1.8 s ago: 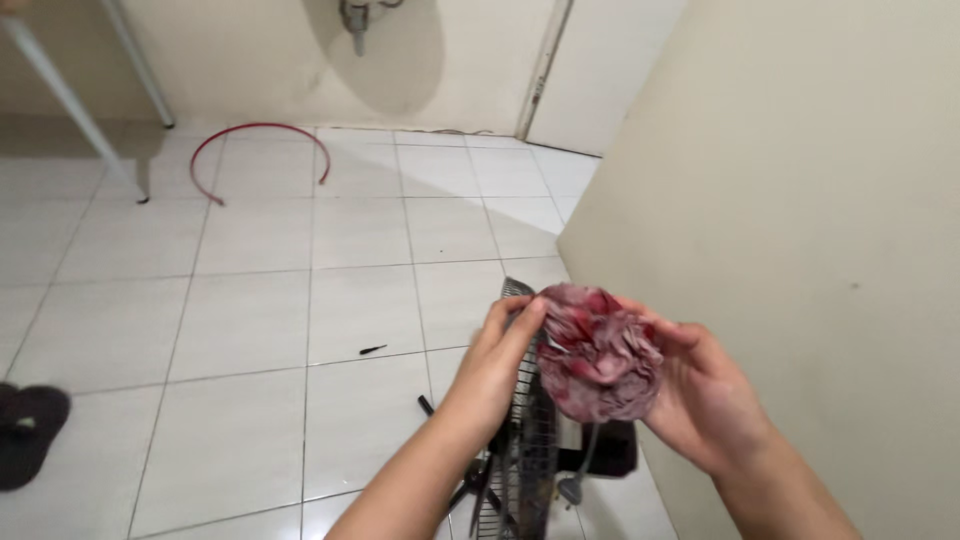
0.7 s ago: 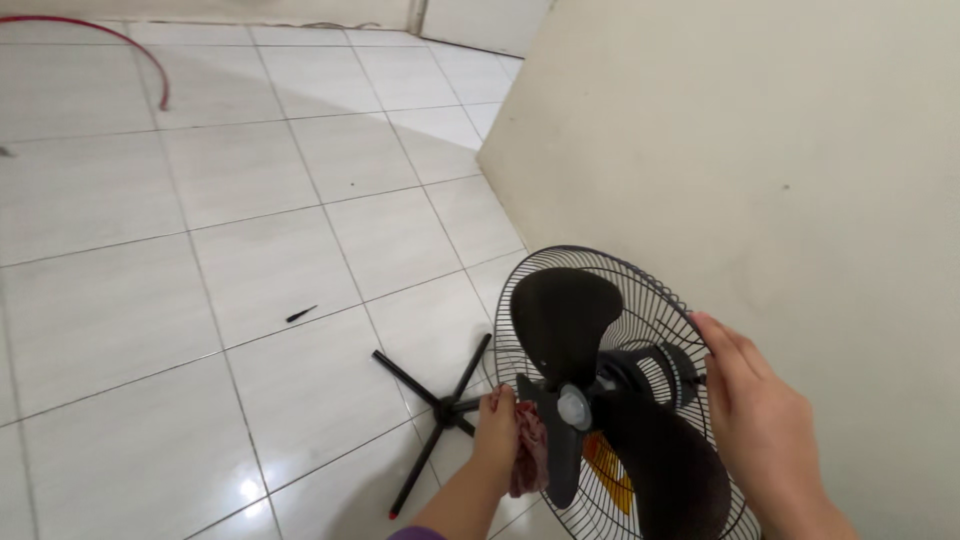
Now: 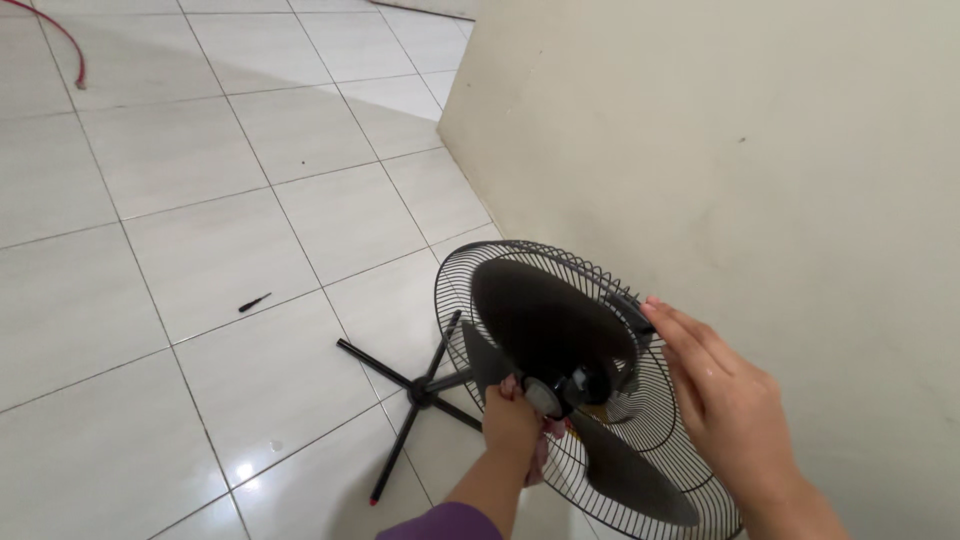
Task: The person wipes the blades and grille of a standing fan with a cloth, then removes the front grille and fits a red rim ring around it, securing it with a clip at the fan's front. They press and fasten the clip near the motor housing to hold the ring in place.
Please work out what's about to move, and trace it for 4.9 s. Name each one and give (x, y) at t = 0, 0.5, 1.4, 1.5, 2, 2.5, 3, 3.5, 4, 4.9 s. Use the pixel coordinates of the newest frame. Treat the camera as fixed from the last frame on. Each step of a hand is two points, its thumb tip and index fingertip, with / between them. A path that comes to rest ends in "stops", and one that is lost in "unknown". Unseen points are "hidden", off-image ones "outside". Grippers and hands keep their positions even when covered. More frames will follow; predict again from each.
pink-red cloth: (540, 447) (518, 431) hidden hidden hidden hidden (409, 394) (383, 378) (482, 441) (327, 400)
black standing fan: (567, 387) (548, 372) (535, 366) (536, 363) (546, 360) (542, 358) (540, 361) (549, 357) (530, 353) (543, 346)
left hand: (516, 368)/(522, 377) (512, 351)/(523, 372) (442, 393)/(452, 410) (494, 418)/(488, 421) (502, 492)/(494, 478) (495, 471)/(491, 461) (408, 407)/(397, 411) (402, 319)/(406, 346) (493, 424)/(479, 435) (346, 336)/(352, 353)
right hand: (663, 345)/(650, 300) (605, 494)/(614, 458) (539, 456)/(530, 459) (538, 456)/(524, 453) (545, 454)/(534, 455) (538, 446)/(527, 450) (549, 448)/(539, 438) (536, 446)/(545, 432) (544, 437)/(533, 437) (506, 471)/(544, 415)

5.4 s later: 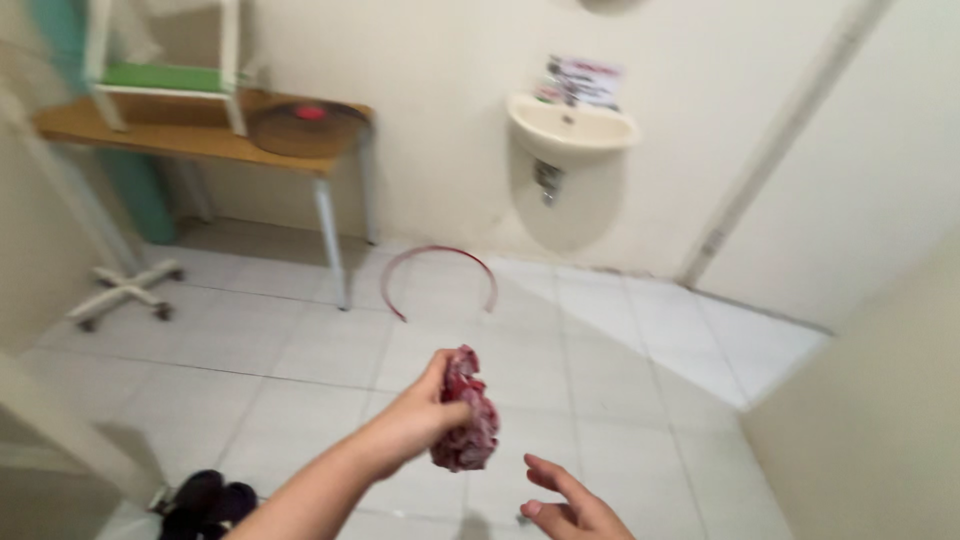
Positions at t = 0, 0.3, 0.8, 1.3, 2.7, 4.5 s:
pink-red cloth: (466, 411) (455, 319) (370, 275) (258, 214) hidden hidden
front fan grille with red hub: (307, 126) (307, 126) (307, 126) (307, 126) (390, 57) (465, 240)
left hand: (468, 414)/(472, 367) (458, 318)/(451, 284) (366, 286)/(371, 271) (251, 207)/(251, 205) (303, 170)/(308, 155) (400, 289)/(398, 293)
right hand: (531, 506)/(529, 458) (469, 321)/(445, 315) (358, 249)/(343, 256) (358, 210)/(352, 219) (489, 104)/(477, 122) (528, 288)/(536, 300)

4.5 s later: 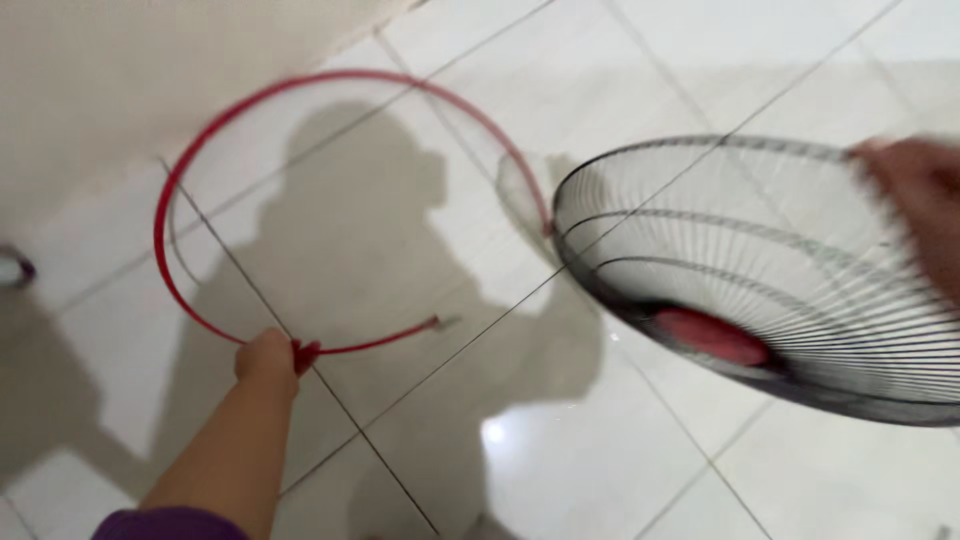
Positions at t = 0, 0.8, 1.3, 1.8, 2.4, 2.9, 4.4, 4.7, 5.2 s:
right hand: (838, 162)/(842, 175) outside unknown

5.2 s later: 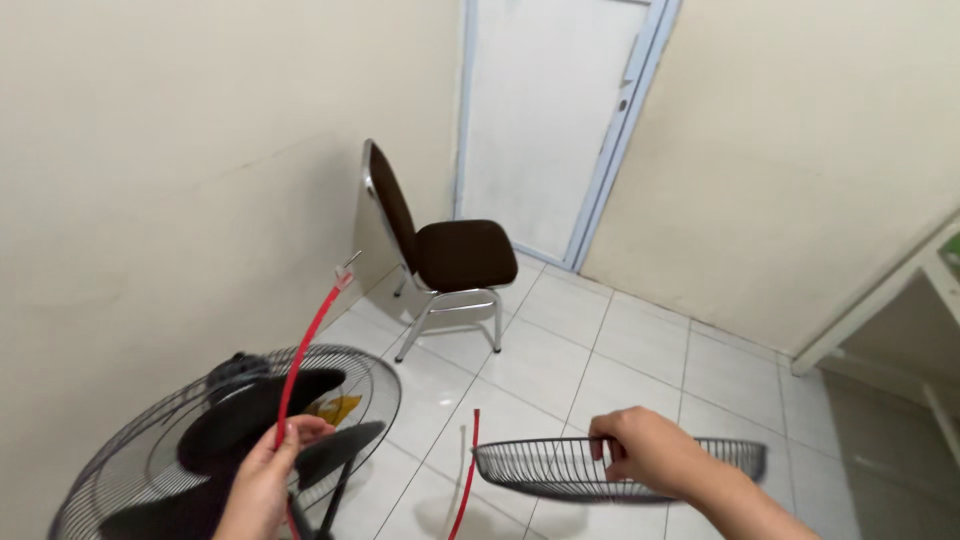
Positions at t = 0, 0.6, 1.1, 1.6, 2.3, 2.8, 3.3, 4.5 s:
front fan grille with red hub: (600, 471) (577, 368) (553, 274) (510, 215) (465, 246) stops
red rim ring: (293, 390) (451, 439) (381, 258) (339, 283) (350, 325) (431, 512) outside (451, 530)
small metal screw: (354, 256) (379, 163) (407, 175) (365, 222) (361, 240) hidden hidden hidden
left hand: (291, 422)/(321, 423) (370, 305)/(386, 309) (387, 274)/(398, 280) (347, 313)/(352, 317) (369, 342)/(374, 343) (317, 484)/(349, 476) unknown
right hand: (611, 476)/(605, 456) (601, 378)/(610, 364) (558, 267)/(565, 255) (494, 233)/(495, 224) (460, 309)/(455, 307) (472, 368)/(459, 363) (493, 513)/(505, 520) (302, 270)/(297, 295)

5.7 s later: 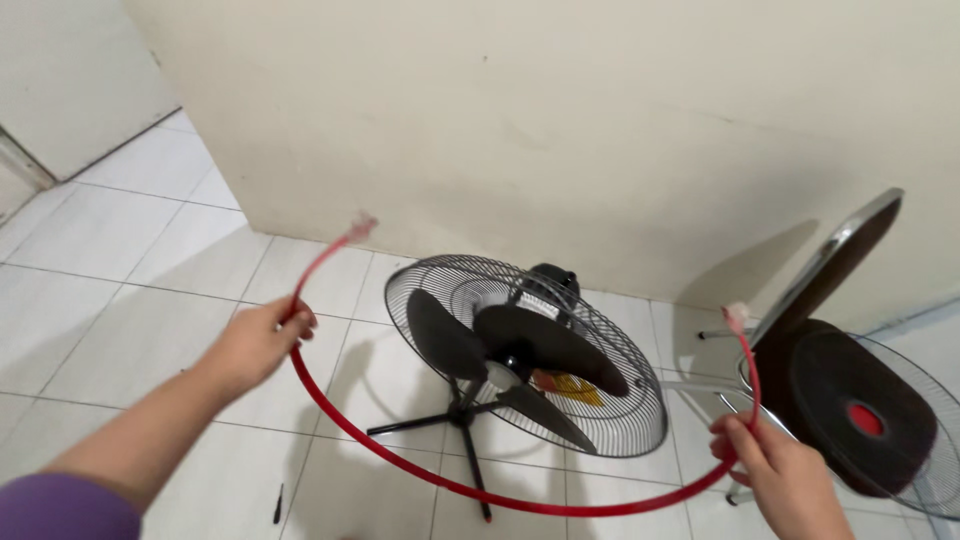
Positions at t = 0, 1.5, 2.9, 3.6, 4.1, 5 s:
red rim ring: (518, 505) (436, 446) (113, 327) (171, 266) (239, 270) (223, 296)
small metal screw: hidden (386, 276) (386, 276) (386, 276) (423, 303) hidden
left hand: (302, 315)/(305, 326) (347, 298)/(347, 302) (16, 227)/(43, 214) (227, 275)/(232, 255) (291, 241)/(287, 246) (277, 281)/(270, 283)
right hand: (729, 419)/(719, 430) (613, 487)/(619, 489) (222, 255)/(240, 254) (351, 324)/(360, 303) (421, 315)/(428, 297) (355, 342)/(357, 340)

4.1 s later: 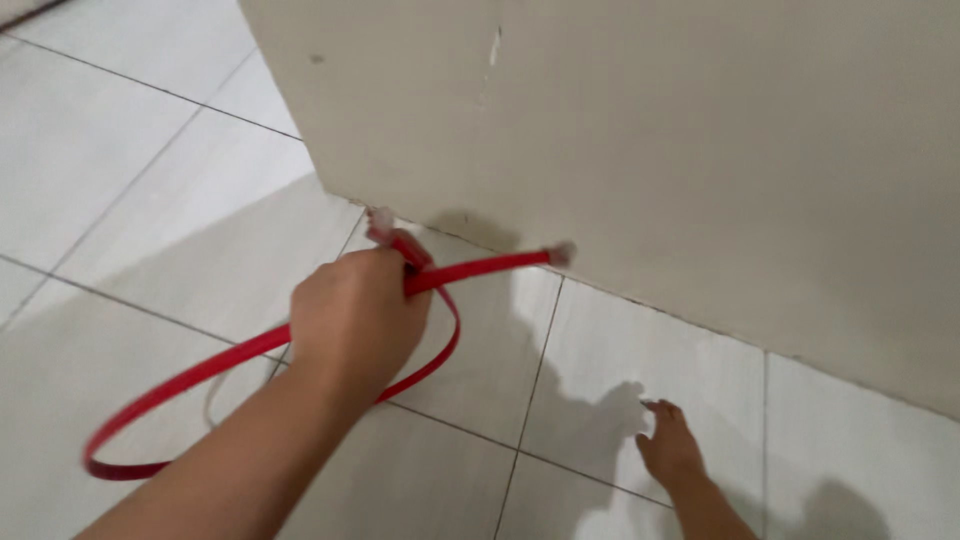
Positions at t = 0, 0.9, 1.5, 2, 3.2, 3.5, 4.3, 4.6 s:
red rim ring: (255, 375) (186, 490) hidden outside hidden hidden hidden hidden
left hand: (416, 281)/(403, 293) (368, 417)/(347, 420) outside outside unknown
right hand: (634, 424)/(649, 386) (500, 472)/(503, 468) outside outside unknown

